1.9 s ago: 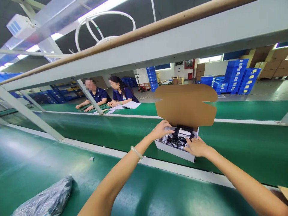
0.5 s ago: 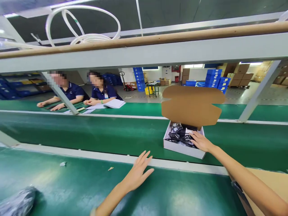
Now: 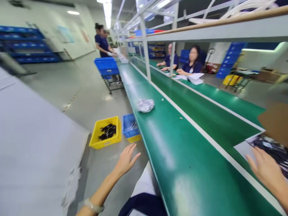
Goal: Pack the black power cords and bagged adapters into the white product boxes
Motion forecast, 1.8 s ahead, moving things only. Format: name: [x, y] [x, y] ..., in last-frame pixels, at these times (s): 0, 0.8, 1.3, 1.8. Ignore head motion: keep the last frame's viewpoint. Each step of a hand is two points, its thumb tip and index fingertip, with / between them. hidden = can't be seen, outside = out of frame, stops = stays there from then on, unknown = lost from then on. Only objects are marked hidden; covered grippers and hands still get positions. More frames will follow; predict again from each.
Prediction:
clear plastic bag: [145, 106] [147, 103] [171, 122] [176, 129]
left hand: [140, 154]/[140, 145] [143, 107]/[145, 106] [141, 102]/[142, 101] [172, 147]/[172, 147]

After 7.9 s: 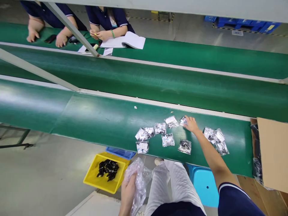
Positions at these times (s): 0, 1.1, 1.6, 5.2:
clear plastic bag: [139, 183] [139, 192] [140, 193] [125, 143]
small silvery adapter packet: [184, 121] [194, 135] [194, 135] hidden
small silvery adapter packet: [171, 122] [174, 129] [180, 124] hidden
small silvery adapter packet: [168, 140] [170, 136] [178, 135] hidden
light blue plastic bin: [121, 153] [121, 153] [121, 153] [120, 145]
left hand: [136, 173]/[136, 171] [134, 180]/[136, 177] [130, 180]/[134, 178] [118, 156]/[119, 157]
right hand: [186, 124]/[187, 116] [175, 139]/[174, 133] [148, 135]/[146, 129] unknown

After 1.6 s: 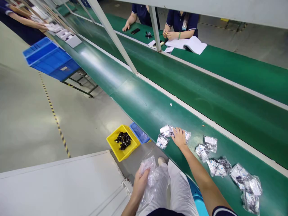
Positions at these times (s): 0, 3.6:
clear plastic bag: [151, 182] [145, 129]
left hand: [150, 166]/[151, 165] [135, 136]/[136, 137]

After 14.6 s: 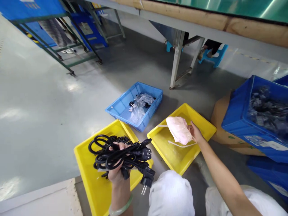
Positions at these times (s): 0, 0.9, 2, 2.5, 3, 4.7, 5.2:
bundle of coiled black power cords: [122, 157] [115, 165] hidden [281, 174] hidden hidden hidden
pink plastic bag: [179, 129] [179, 137] [170, 146] stops
left hand: [122, 158]/[115, 149] [116, 167]/[107, 158] unknown

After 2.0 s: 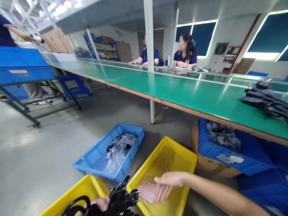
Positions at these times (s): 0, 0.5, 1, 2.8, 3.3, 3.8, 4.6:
bundle of coiled black power cords: hidden [185, 174] outside [252, 98] [259, 98] [244, 98] [240, 95]
single coiled black power cord: hidden hidden hidden [239, 106] [193, 98] [195, 97] [191, 95]
white tie strip: hidden hidden [219, 138] [279, 88] outside outside hidden
right hand: [153, 181]/[158, 197] [214, 187]/[185, 193] [278, 54]/[258, 76] outside [251, 89]/[258, 88] [230, 72]/[248, 76] [231, 98]/[247, 101]

